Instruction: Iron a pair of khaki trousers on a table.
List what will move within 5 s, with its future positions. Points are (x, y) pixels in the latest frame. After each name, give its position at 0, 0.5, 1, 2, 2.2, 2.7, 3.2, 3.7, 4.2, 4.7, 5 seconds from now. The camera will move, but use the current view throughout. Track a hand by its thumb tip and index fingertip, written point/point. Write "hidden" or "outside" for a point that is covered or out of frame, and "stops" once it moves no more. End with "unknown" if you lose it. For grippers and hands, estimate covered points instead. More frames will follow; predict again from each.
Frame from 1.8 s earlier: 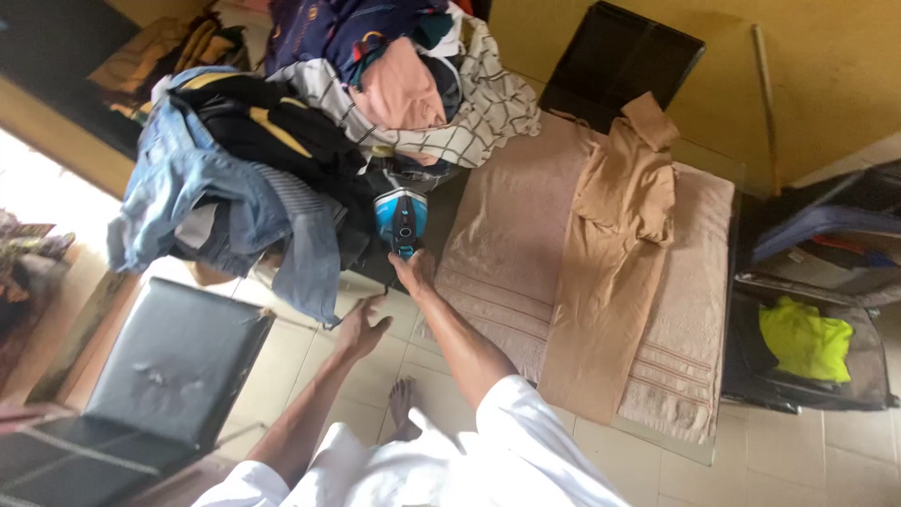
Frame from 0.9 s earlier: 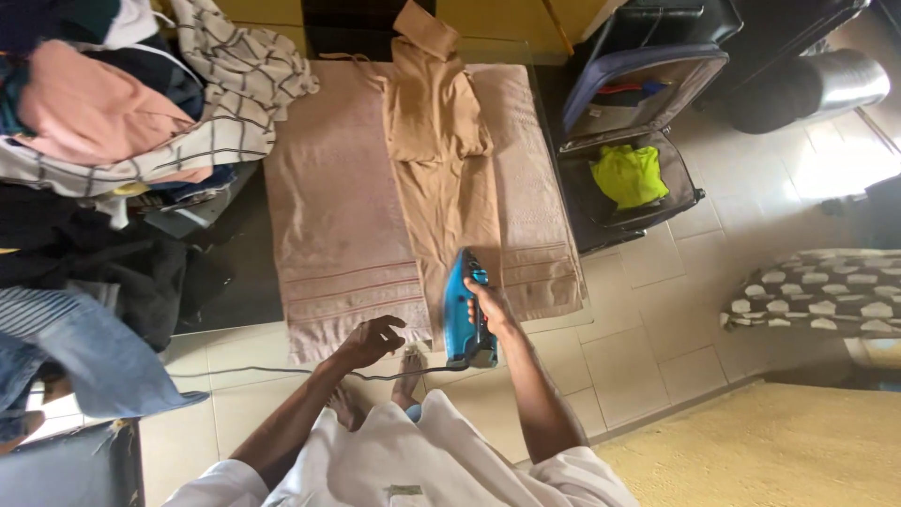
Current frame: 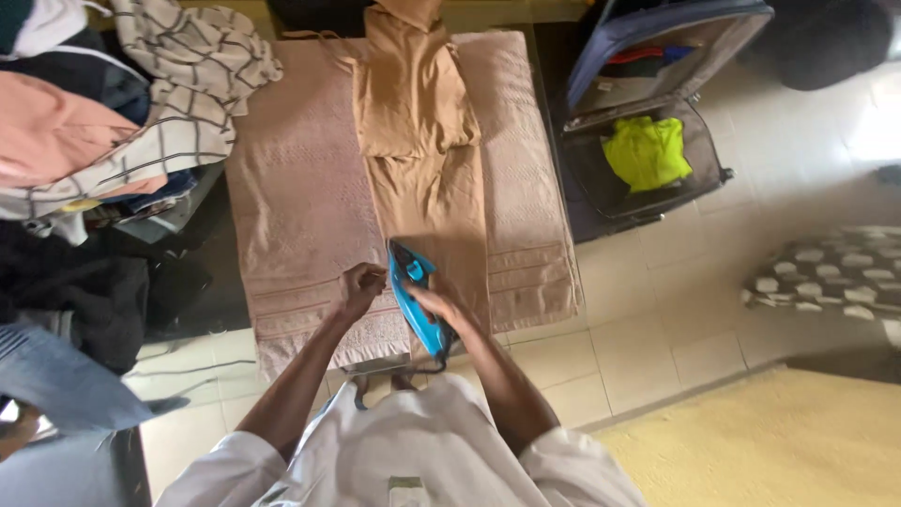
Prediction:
blue steam iron: (418, 296) (465, 290) (470, 259) (472, 202) (469, 191) (464, 148) (469, 113) (484, 201) (452, 277) (404, 214) (381, 188)
khaki trousers: (425, 169) (425, 169) (425, 169) (418, 150) (426, 140) (422, 134) (426, 151) (426, 151) (426, 158) (424, 152) (423, 148)
left hand: (384, 277)/(385, 272) (417, 279)/(420, 273) (422, 273)/(425, 269) (464, 128)/(461, 119) (444, 109)/(435, 108) (420, 136)/(413, 132) (409, 188)/(408, 182) (390, 165)/(394, 164) (389, 138)/(392, 143) (398, 126)/(391, 120) (389, 116)/(387, 113)
right hand: (402, 286)/(415, 291) (461, 285)/(487, 269) (462, 246)/(484, 229) (464, 183)/(479, 180) (460, 172)/(485, 164) (450, 123)/(478, 114) (459, 80)/(479, 82) (474, 179)/(502, 161) (444, 268)/(460, 247) (394, 203)/(404, 187) (364, 160)/(384, 145)

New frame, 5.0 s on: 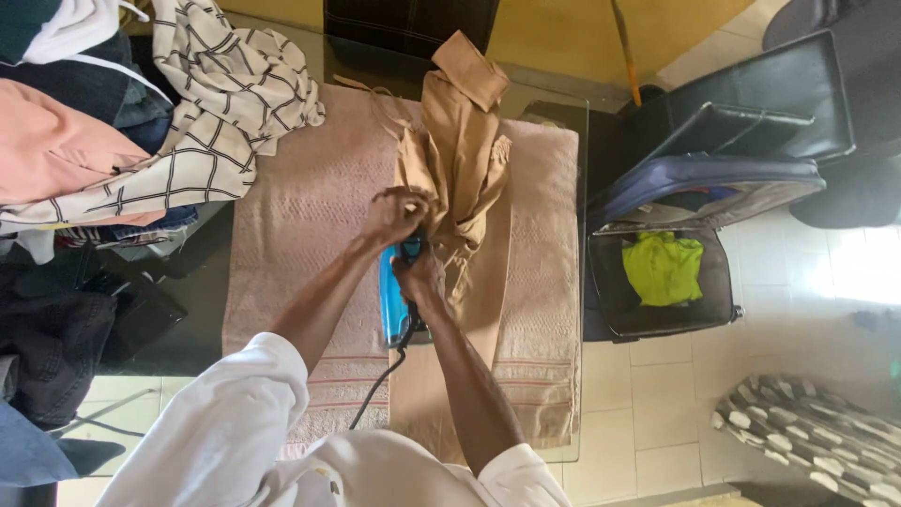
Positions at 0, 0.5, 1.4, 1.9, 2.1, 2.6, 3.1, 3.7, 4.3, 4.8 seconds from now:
blue steam iron: (403, 289) (383, 218) (403, 336) (435, 409) (462, 365) (484, 291) (462, 405) (481, 354) (490, 295) (508, 263)
left hand: (426, 209)/(424, 204) (325, 207)/(330, 207) (355, 284)/(358, 280) (421, 336)/(422, 307) (423, 346)/(417, 302) (419, 344)/(407, 300) stops
right hand: (391, 258)/(414, 240) (376, 192)/(410, 173) (397, 319)/(418, 300) (434, 393)/(454, 374) (466, 343)/(498, 324) (484, 263)/(507, 243) (460, 391)/(480, 364) (469, 331)/(490, 315) (488, 271)/(511, 260) (505, 233)/(536, 218)

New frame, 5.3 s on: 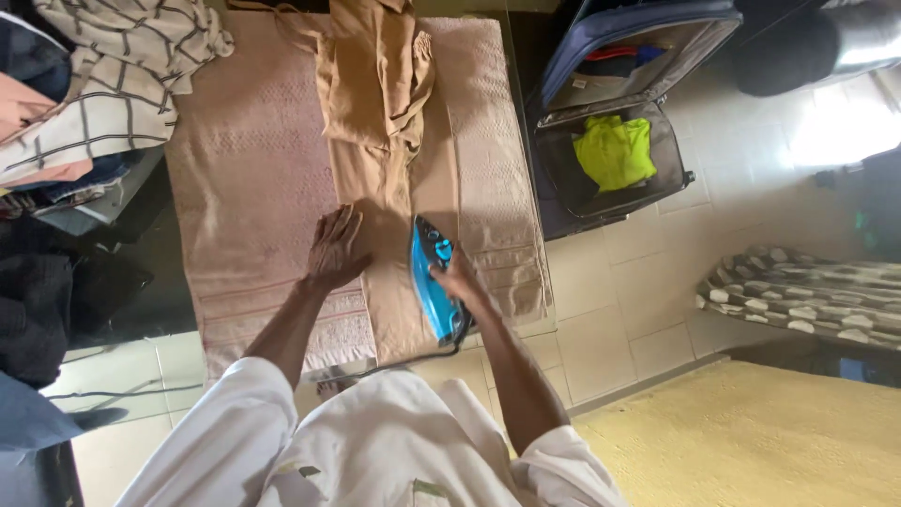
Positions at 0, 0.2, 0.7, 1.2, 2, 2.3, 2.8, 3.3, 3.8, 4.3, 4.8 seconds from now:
blue steam iron: (438, 282) (414, 317) (375, 368) (450, 349) (232, 307) (257, 333) (283, 331) stops
khaki trousers: (393, 166) (393, 166) (393, 166) (393, 166) (393, 166) (393, 166) (401, 159) (404, 194) (413, 204) (443, 93) (401, 155)
left hand: (370, 258)/(355, 212) (358, 275)/(345, 232) (355, 304)/(346, 267) (379, 343)/(385, 315) (292, 360)/(288, 334) (366, 376)/(372, 363) (408, 371)/(391, 354) (412, 398)/(406, 393) (406, 385)/(410, 380) (432, 130)/(426, 122) (389, 292)/(379, 282)
right hand: (430, 263)/(455, 235) (408, 290)/(427, 268) (383, 317)/(393, 290) (448, 304)/(468, 282) (273, 309)/(285, 279) (311, 339)/(326, 307) (442, 356)/(462, 340) (451, 390)/(446, 388) (464, 388)/(465, 383) (535, 126)/(526, 135) (442, 276)/(443, 272)

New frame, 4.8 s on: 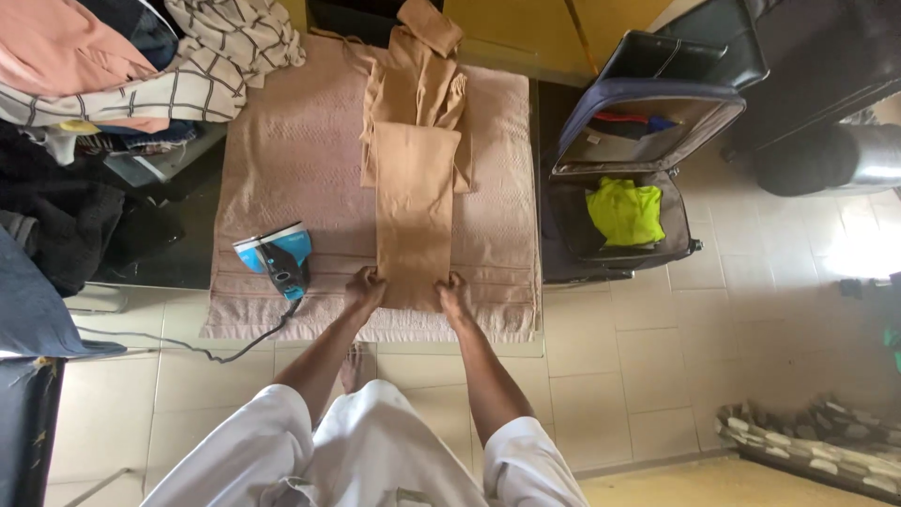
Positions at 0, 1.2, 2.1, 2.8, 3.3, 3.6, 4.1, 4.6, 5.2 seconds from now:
blue steam iron: (276, 256) (267, 246) (398, 279) (380, 234) (409, 252) (430, 230) (431, 265) (358, 264) (397, 239)
khaki trousers: (417, 169) (408, 152) stops
left hand: (383, 282)/(376, 275) (351, 370)/(355, 335) (373, 304)/(379, 292) (348, 278)/(355, 273) (394, 257)/(398, 256) (389, 267)/(392, 262) (383, 262)/(392, 259) (330, 231)/(339, 244) (375, 252)/(377, 265)
right hand: (436, 281)/(437, 278) (284, 294)/(306, 260) (411, 254)/(419, 274) (379, 210)/(396, 227) (413, 239)/(435, 246) (436, 214)/(461, 213) (437, 261)/(454, 267) (368, 282)/(375, 277) (404, 247)/(419, 227)

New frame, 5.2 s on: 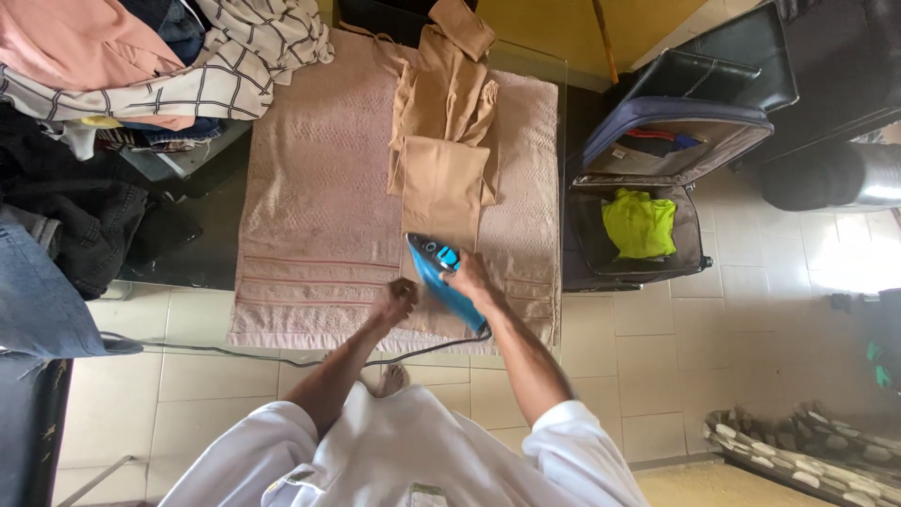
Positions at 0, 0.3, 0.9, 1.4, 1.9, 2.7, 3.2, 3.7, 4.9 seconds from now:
blue steam iron: (448, 282) (448, 248) (431, 283) (477, 289) (459, 245) (465, 365) (346, 332) (271, 277) (299, 292)
khaki trousers: (443, 169) (443, 169) (443, 169) (443, 169) (443, 169) (443, 169) (443, 169) (443, 169) (451, 209)
left hand: (414, 281)/(413, 292) (420, 301)/(422, 305) (385, 261)/(397, 293) (422, 285)/(431, 296) (410, 303)/(415, 310) (323, 284)/(328, 306) (288, 271)/(300, 293) (362, 303)/(360, 314) (407, 346)/(400, 347)
right hand: (441, 275)/(456, 255) (444, 240)/(459, 211) (422, 286)/(431, 276) (471, 277)/(494, 263) (458, 246)/(461, 218) (454, 361)/(468, 349) (328, 323)/(348, 307) (270, 319)/(291, 293) (468, 358)/(472, 359)

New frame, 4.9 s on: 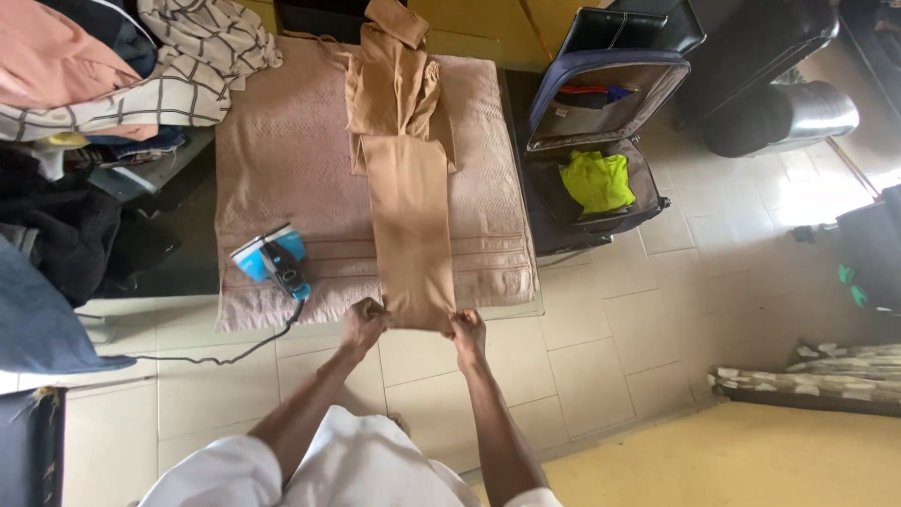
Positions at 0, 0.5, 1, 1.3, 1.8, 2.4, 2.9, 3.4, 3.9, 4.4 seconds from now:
khaki trousers: (405, 172) (409, 225) (423, 235) (421, 194) (421, 194) (402, 131) (406, 102) (411, 102) (426, 141) (444, 198)
left hand: (388, 310)/(383, 313) (382, 414)/(376, 401) (384, 427)/(378, 418) (409, 383)/(403, 372) (433, 262)/(427, 256) (400, 150)/(398, 153) (385, 105)/(387, 100) (377, 88)/(390, 105) (393, 157)/(399, 157) (414, 269)/(418, 263)
right hand: (449, 312)/(454, 313) (452, 407)/(446, 401) (452, 426)/(452, 423) (448, 373)/(448, 370) (441, 268)/(436, 262) (415, 145)/(417, 146) (414, 64)/(419, 50) (411, 67)/(402, 57) (423, 179)/(417, 175) (446, 279)/(442, 283)

